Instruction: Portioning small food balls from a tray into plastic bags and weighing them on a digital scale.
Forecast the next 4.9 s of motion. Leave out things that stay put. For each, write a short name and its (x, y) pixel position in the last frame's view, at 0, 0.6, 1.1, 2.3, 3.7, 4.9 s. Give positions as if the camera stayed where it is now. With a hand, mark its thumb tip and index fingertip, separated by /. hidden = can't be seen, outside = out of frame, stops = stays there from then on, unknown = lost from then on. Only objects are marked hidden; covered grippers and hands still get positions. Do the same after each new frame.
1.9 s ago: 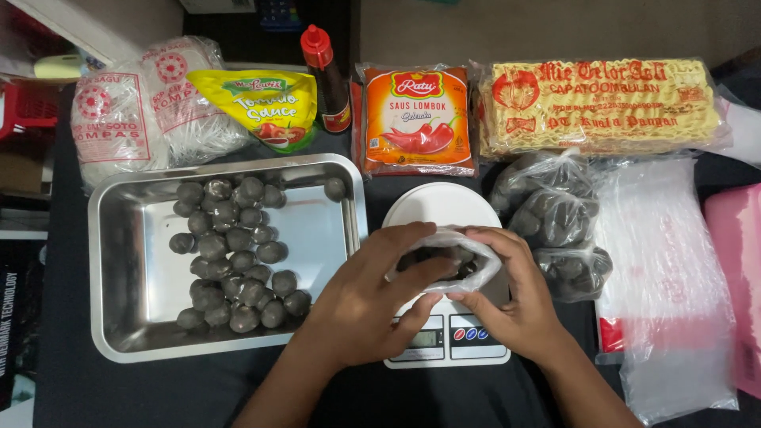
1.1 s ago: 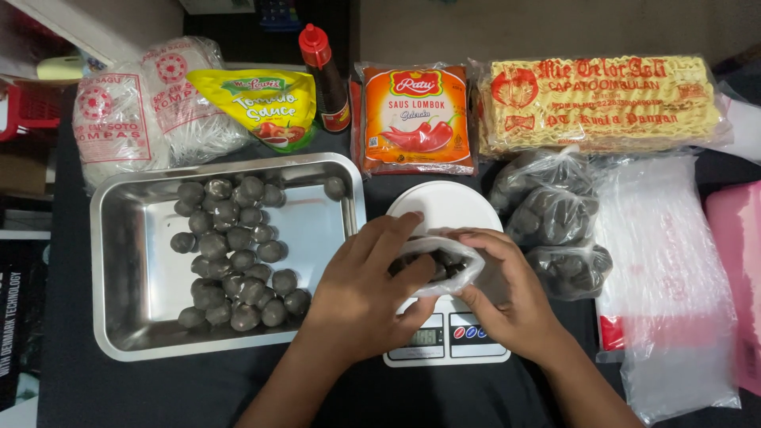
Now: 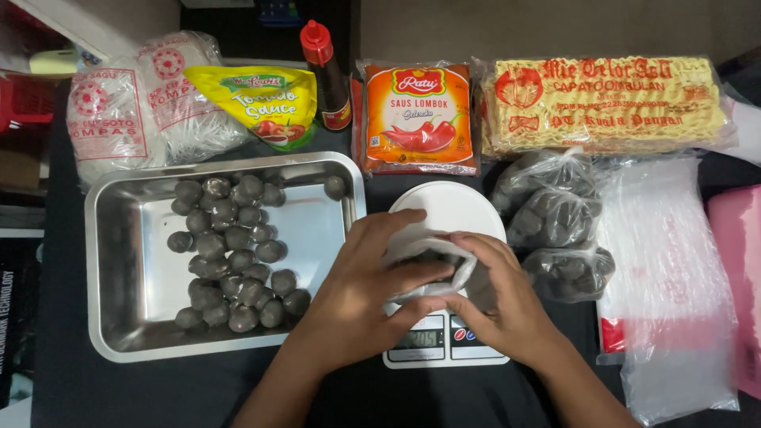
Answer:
clear plastic bag of dark food balls: (434, 267) (435, 270) (442, 279) (439, 282) (459, 280) (457, 275)
left hand: (439, 300)/(447, 269) (433, 298)/(429, 276) (431, 302)/(452, 278) (443, 296)/(426, 246) (433, 288)/(447, 233) (447, 306)/(424, 215)
right hand: (441, 300)/(456, 239) (438, 304)/(454, 240) (457, 293)/(451, 251) (458, 297)/(456, 249) (453, 308)/(474, 251) (469, 329)/(492, 236)

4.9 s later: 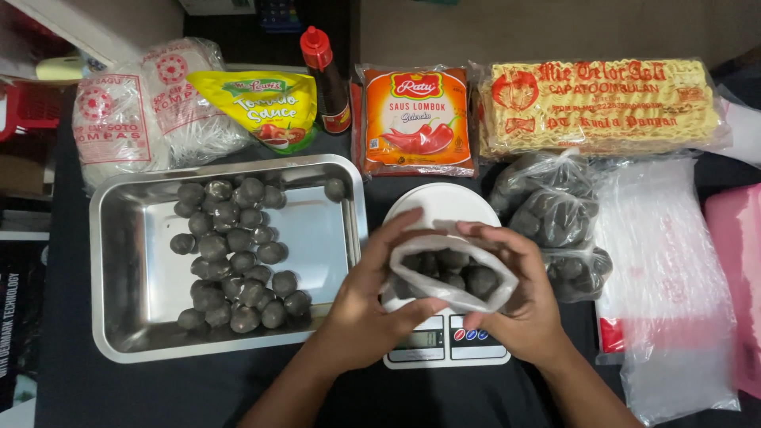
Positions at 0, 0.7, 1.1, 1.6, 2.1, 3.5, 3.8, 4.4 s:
left hand: (442, 303)/(418, 215) (433, 291)/(431, 253) (436, 300)/(428, 235) (430, 303)/(432, 227) (423, 284)/(434, 271) (422, 277)/(426, 252) (412, 277)/(427, 255) (420, 278)/(429, 239)
right hand: (465, 327)/(486, 235) (465, 308)/(476, 240) (471, 305)/(479, 242) (461, 308)/(474, 247) (473, 303)/(461, 245) (487, 277)/(493, 268) (490, 280)/(497, 267) (484, 262)/(511, 270)

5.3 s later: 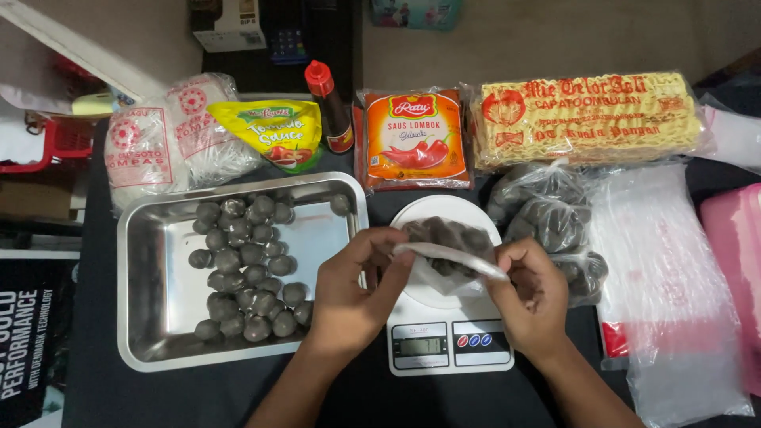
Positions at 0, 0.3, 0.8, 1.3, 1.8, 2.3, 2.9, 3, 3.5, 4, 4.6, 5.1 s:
clear plastic bag of dark food balls: (447, 250) (449, 250) (450, 258) (447, 264) (449, 258) (457, 263) (455, 256) (452, 254) (458, 264) (448, 240) (442, 243) (440, 247)
left hand: (408, 256)/(408, 243) (410, 270)/(420, 247) (416, 262)/(410, 251) (432, 287)/(414, 292) (408, 278)/(402, 273) (416, 310)/(442, 256) (405, 275)/(422, 249) (391, 282)/(413, 230) (418, 277)/(422, 263) (403, 278)/(399, 250) (410, 288)/(429, 267) (422, 302)/(422, 291)
right hand: (491, 272)/(499, 278) (504, 272)/(500, 280) (489, 272)/(501, 277) (481, 275)/(469, 272) (501, 263)/(508, 252) (497, 280)/(497, 262) (503, 277)/(497, 251) (508, 273)/(502, 252) (519, 273)/(508, 256) (524, 270)/(520, 259) (512, 273)/(501, 277) (485, 294)/(490, 286)

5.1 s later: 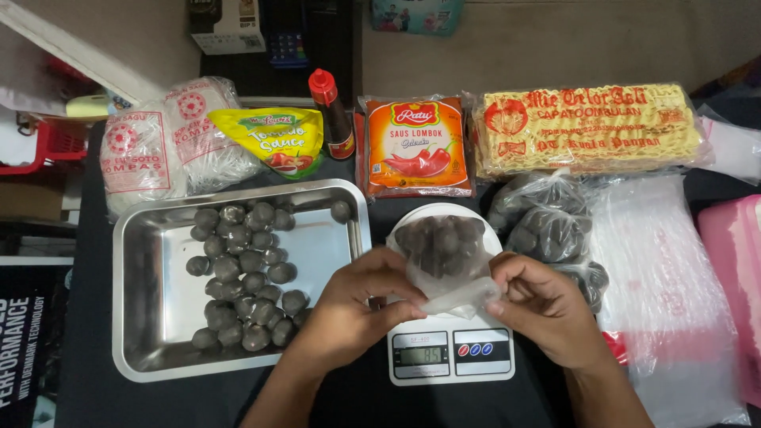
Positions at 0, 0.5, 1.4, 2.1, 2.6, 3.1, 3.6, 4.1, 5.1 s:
clear plastic bag of dark food balls: (444, 257) (446, 262) (448, 265) (454, 265) (447, 237) (443, 242) (442, 241) (443, 245) (442, 257)
left hand: (426, 313)/(426, 302) (421, 306)/(418, 301) (404, 311)/(404, 297) (438, 278)/(431, 241) (407, 274)/(410, 253) (423, 290)/(424, 264) (414, 280)/(394, 284) (403, 302)/(419, 290) (408, 299)/(410, 314)
right hand: (489, 304)/(494, 297) (488, 304)/(488, 298) (484, 313)/(513, 314) (498, 332)/(510, 332) (502, 288)/(515, 281) (487, 300)/(487, 291) (500, 288)/(521, 298) (513, 284)/(516, 271) (490, 318)/(514, 328)

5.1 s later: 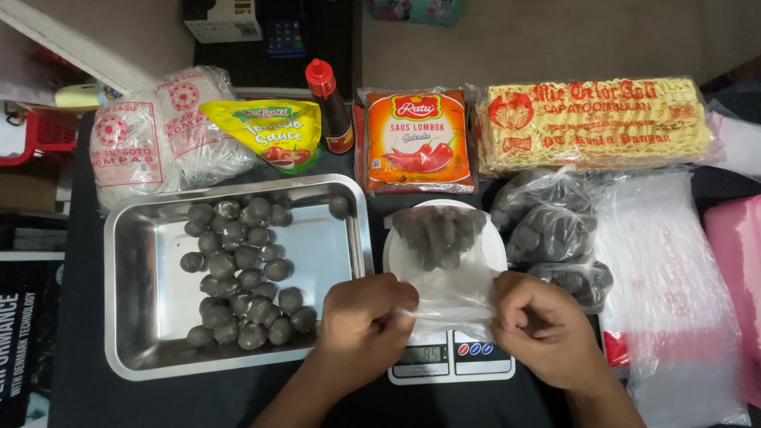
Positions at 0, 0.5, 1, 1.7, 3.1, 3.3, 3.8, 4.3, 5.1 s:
clear plastic bag of dark food balls: (442, 258) (458, 278) (449, 283) (460, 265) (450, 236) (451, 236) (449, 237) (449, 244) (458, 249)
left hand: (407, 302)/(408, 317) (437, 295)/(446, 271) (424, 290)/(434, 282) (414, 283)/(436, 254) (412, 289)/(406, 283) (412, 290)/(409, 282) (429, 300)/(431, 298) (417, 304)/(400, 309) (421, 291)/(431, 292)
right hand: (491, 321)/(515, 332) (548, 329)/(544, 334) (463, 319)/(475, 256) (478, 269)/(483, 249) (516, 272)/(505, 271) (530, 274)/(536, 275) (515, 281)/(536, 283) (498, 300)/(518, 297) (558, 306)/(547, 296)

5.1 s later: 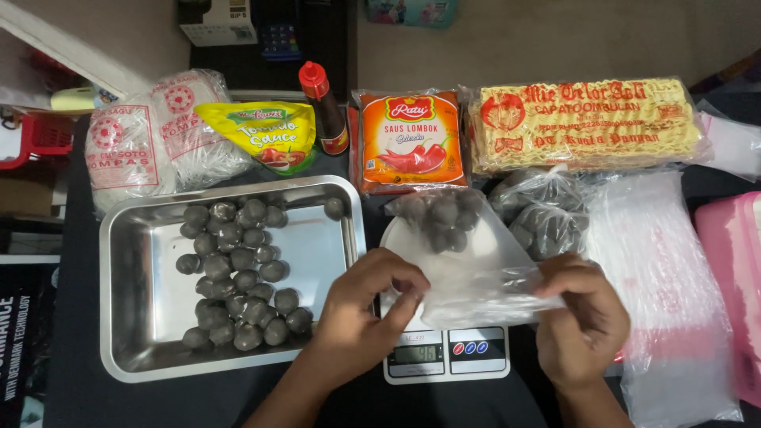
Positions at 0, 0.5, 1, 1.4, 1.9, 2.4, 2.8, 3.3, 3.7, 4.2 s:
left hand: (417, 289)/(426, 290) (427, 311)/(423, 296) (453, 337)/(445, 333) (434, 320)/(435, 299) (440, 328)/(424, 322) (385, 300)/(405, 287) (427, 344)/(432, 329) (405, 329)/(405, 329) (429, 306)/(451, 303) (429, 296)/(424, 279)
right hand: (552, 303)/(541, 293) (516, 283)/(532, 306) (498, 302)/(533, 295) (484, 317)/(482, 288) (472, 330)/(485, 327) (551, 317)/(518, 285) (514, 310)/(520, 302) (491, 303)/(514, 319) (500, 315)/(525, 331) (485, 314)/(493, 302)

